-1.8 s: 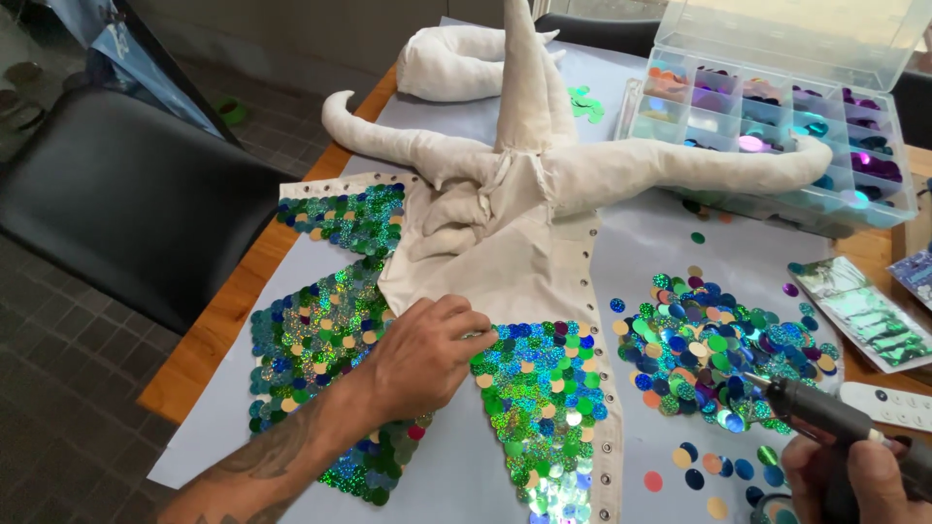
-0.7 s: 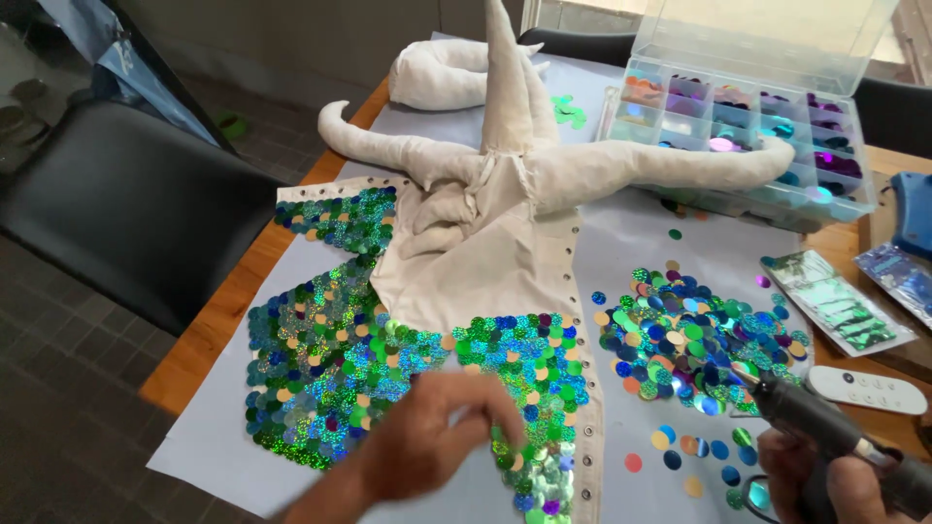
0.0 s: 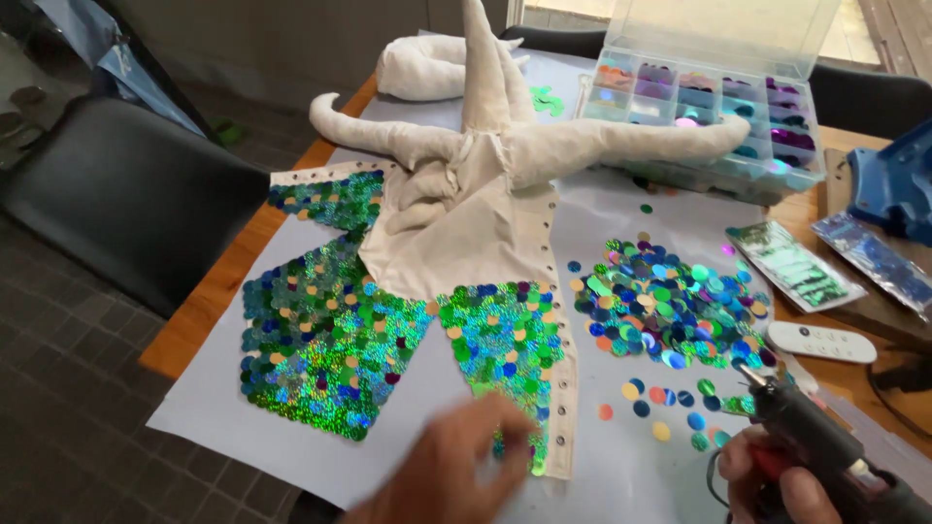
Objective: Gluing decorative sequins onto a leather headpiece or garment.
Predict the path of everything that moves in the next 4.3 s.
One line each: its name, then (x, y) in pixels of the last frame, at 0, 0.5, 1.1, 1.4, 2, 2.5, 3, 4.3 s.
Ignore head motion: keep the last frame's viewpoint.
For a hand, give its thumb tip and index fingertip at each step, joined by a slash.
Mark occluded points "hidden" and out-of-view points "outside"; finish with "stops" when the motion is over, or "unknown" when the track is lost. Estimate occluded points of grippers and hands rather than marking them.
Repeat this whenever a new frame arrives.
black hot glue gun: (813, 437) (821, 472) (820, 454) (807, 432) (813, 420) (802, 422) (796, 425) (793, 425)
left hand: (524, 424)/(522, 405) (575, 352)/(570, 323) (499, 223)/(490, 239) (257, 275)/(274, 297) outside (444, 376)/(445, 329) (455, 347)/(451, 337) (465, 266)/(356, 158)
right hand: (777, 466)/(754, 414) (796, 493)/(768, 488) (796, 479)/(768, 456) (779, 455)/(768, 437) (785, 440)/(783, 420) (767, 447)/(760, 434) (774, 452)/(781, 419) (763, 441)/(762, 420)

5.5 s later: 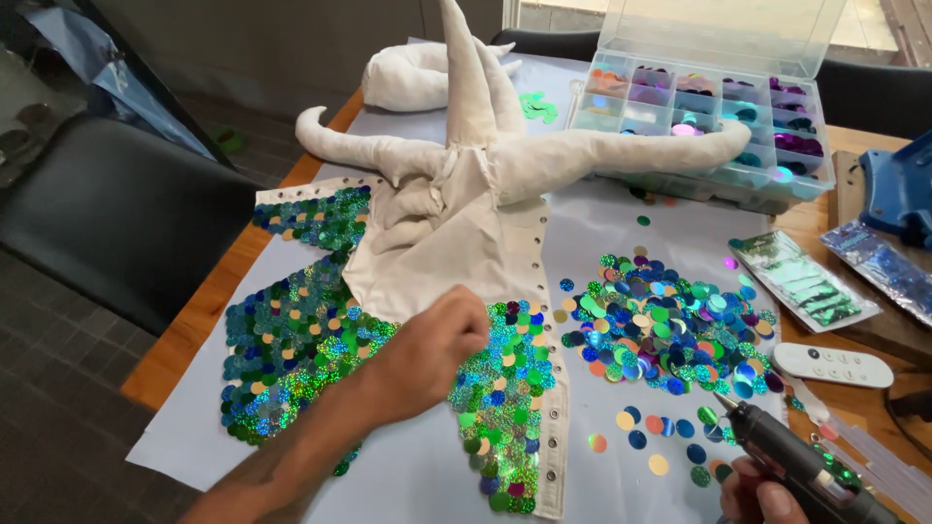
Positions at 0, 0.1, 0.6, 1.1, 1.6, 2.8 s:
black hot glue gun: (794, 461) (793, 462) (764, 459) (727, 443) (545, 318) (702, 352)
left hand: (481, 349)/(476, 345) (421, 342)/(424, 351) (322, 463)/(288, 446) (416, 420)/(412, 384) (426, 355)/(405, 321) (468, 328)/(464, 327)
right hand: (764, 478)/(752, 462) (768, 478)/(763, 456) (779, 484)/(776, 461) (707, 457)/(700, 428) (533, 318)/(533, 358) (712, 353)/(684, 401)

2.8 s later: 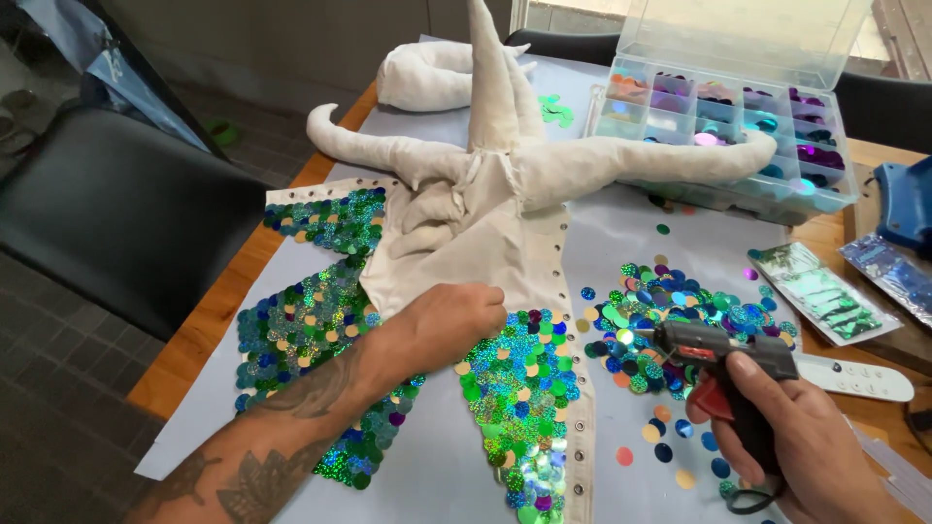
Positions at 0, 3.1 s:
black hot glue gun: (728, 361) outside
left hand: (489, 332)/(485, 332) outside/(529, 512)
right hand: (740, 363)/(707, 410) outside

